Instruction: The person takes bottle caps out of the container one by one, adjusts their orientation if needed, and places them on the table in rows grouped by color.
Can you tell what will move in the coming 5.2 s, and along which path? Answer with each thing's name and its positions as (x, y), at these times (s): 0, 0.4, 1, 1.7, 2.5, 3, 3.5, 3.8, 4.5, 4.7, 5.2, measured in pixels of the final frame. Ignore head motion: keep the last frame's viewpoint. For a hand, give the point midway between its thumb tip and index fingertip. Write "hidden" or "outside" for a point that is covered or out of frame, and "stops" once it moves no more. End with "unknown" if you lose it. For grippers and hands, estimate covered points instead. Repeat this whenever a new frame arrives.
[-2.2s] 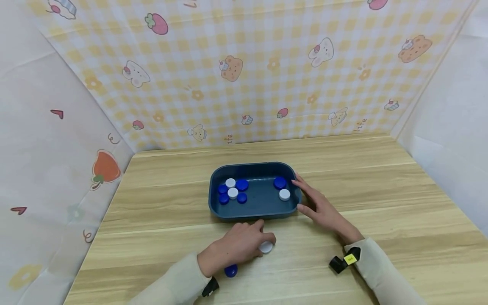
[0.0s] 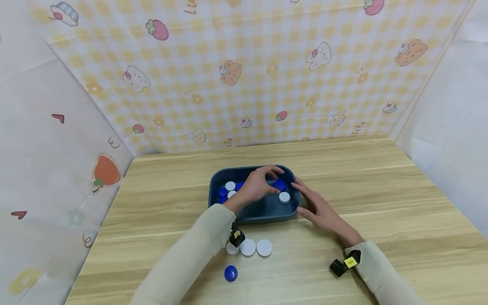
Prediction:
large blue bottle cap: (280, 186) (280, 186) (278, 187) (279, 189) (278, 190) (274, 187) (274, 187) (272, 199) (264, 225) (260, 240) (250, 268)
left hand: (280, 182) (279, 184) (277, 189) (281, 192) (280, 192) (277, 188) (276, 190) (275, 202) (268, 231) (264, 245) (254, 274)

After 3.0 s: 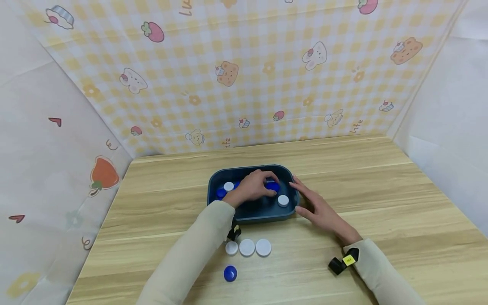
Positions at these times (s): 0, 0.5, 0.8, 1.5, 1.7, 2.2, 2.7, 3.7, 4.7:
large blue bottle cap: (272, 186) (272, 187) (270, 198) (263, 225) (259, 240) (249, 268) (247, 276) stops
left hand: (275, 188) (275, 189) (273, 201) (266, 231) (262, 245) (253, 274) (251, 280) (252, 285) (259, 273)

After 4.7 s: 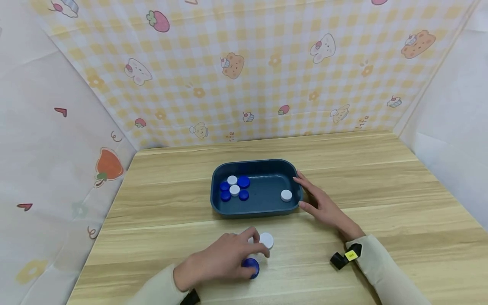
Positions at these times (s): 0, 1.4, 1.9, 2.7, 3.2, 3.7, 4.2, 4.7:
small white bottle cap: (287, 195) (287, 195) (287, 195) (286, 195) (285, 194) (281, 192) (281, 192) (278, 219)
left hand: (261, 265) (283, 191) (284, 194) (287, 197) (286, 197) (283, 195) (282, 193) (279, 223)

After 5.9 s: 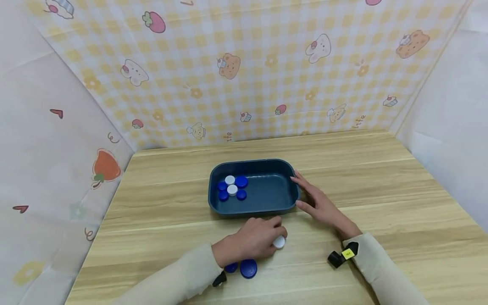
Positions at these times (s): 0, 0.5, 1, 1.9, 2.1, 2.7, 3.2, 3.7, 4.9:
left hand: (279, 244) (280, 243) (255, 211) (213, 196) stops

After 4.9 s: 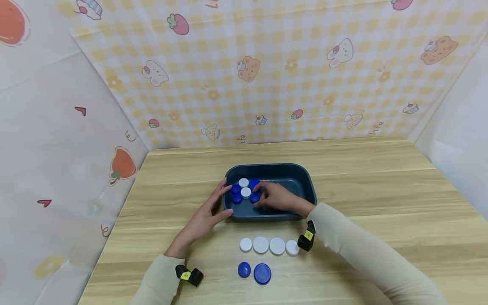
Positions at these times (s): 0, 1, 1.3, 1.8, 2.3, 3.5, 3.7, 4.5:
small blue bottle cap: (255, 197) (255, 199) (257, 199) (259, 195) (271, 196) (282, 262) (281, 267) (278, 272)
right hand: (251, 200) (251, 201) (253, 200) (256, 196) (267, 199) (276, 267) (276, 272) (273, 277)

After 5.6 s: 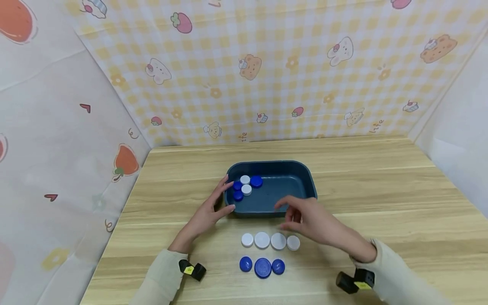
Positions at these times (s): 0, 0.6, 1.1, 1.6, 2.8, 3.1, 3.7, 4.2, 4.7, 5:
large blue bottle cap: (256, 181) (256, 181) (256, 181) (257, 181) (257, 184) (257, 184) (257, 185) (262, 187) (276, 197) (286, 219)
right hand: (273, 220) (260, 186) (256, 181) (253, 182) (252, 185) (252, 185) (252, 186) (257, 189) (271, 200) (282, 223)

